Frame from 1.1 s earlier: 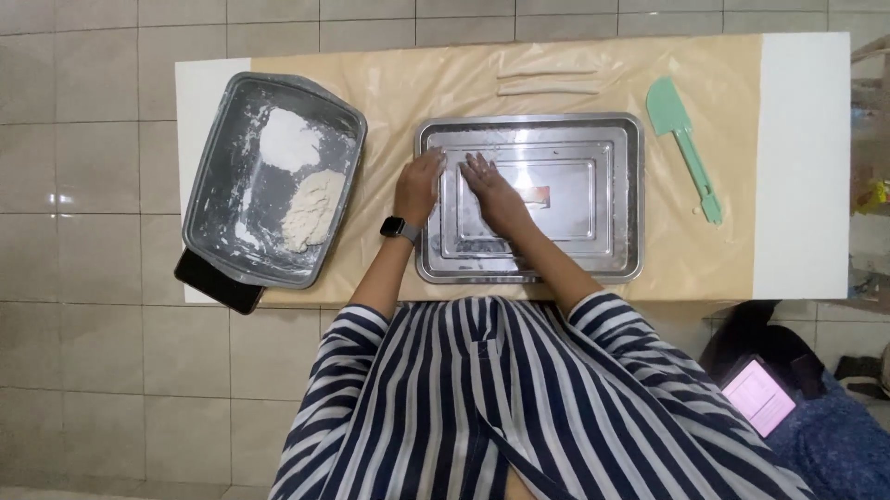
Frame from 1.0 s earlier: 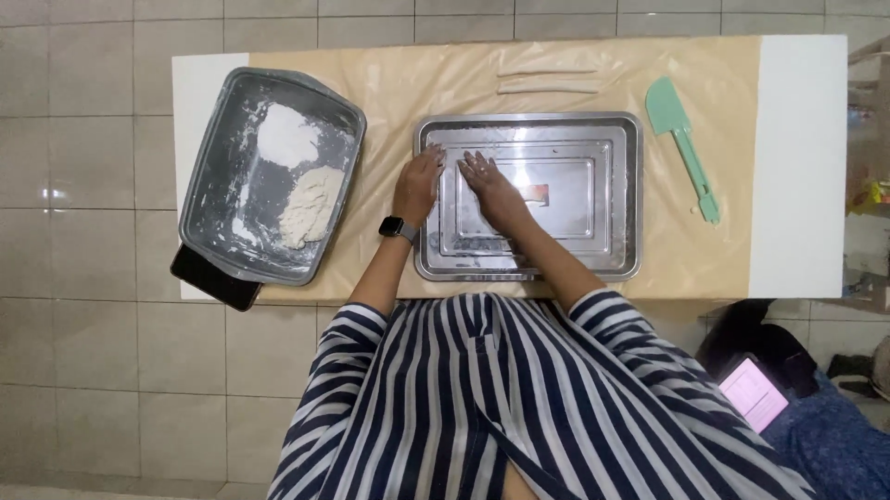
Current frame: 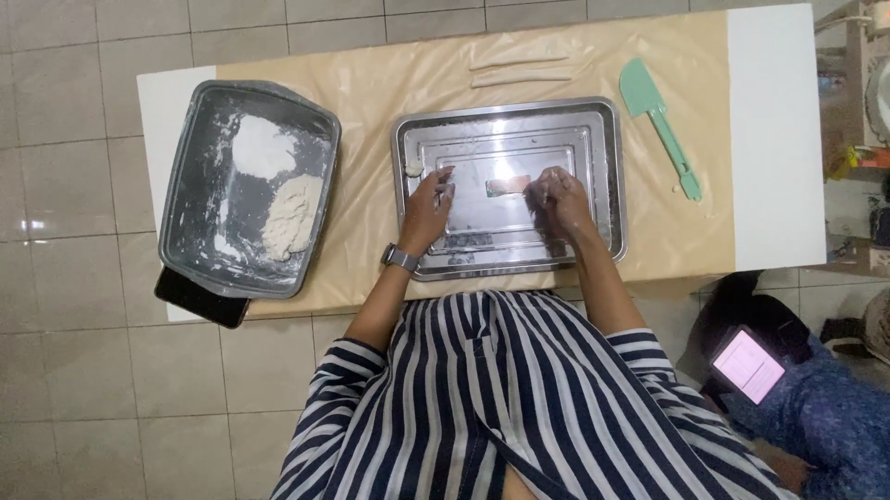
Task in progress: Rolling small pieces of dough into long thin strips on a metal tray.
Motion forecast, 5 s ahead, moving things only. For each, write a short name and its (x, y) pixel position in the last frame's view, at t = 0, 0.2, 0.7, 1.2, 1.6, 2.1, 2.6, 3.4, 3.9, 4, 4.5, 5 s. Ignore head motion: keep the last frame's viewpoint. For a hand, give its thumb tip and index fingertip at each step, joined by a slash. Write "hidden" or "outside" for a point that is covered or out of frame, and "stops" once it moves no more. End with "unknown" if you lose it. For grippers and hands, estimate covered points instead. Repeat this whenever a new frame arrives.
left hand: (450, 188)/(450, 167) (425, 191)/(426, 169) (415, 191)/(412, 170) (405, 192)/(406, 165) stops
right hand: (549, 174)/(540, 181) (544, 175)/(535, 173) (505, 159)/(518, 126) (487, 158)/(503, 120) (496, 189)/(509, 154) (495, 200)/(505, 166) (490, 203)/(496, 167) (480, 190)/(492, 150) (474, 195)/(485, 154) (477, 216)/(483, 175) (469, 219)/(466, 179) (476, 203)/(484, 168)

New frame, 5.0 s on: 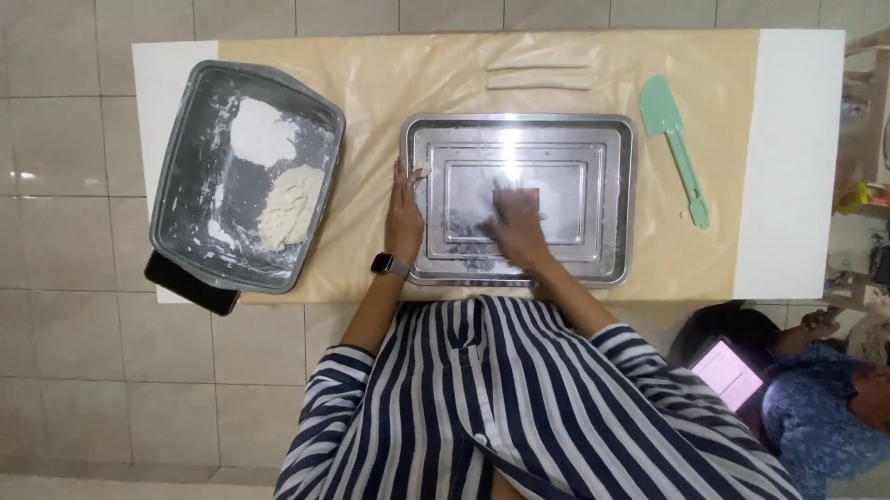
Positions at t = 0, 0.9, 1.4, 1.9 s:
right hand: (481, 213)/(493, 176) (482, 222)/(492, 180) (499, 223)/(506, 183) (516, 193)/(529, 151)

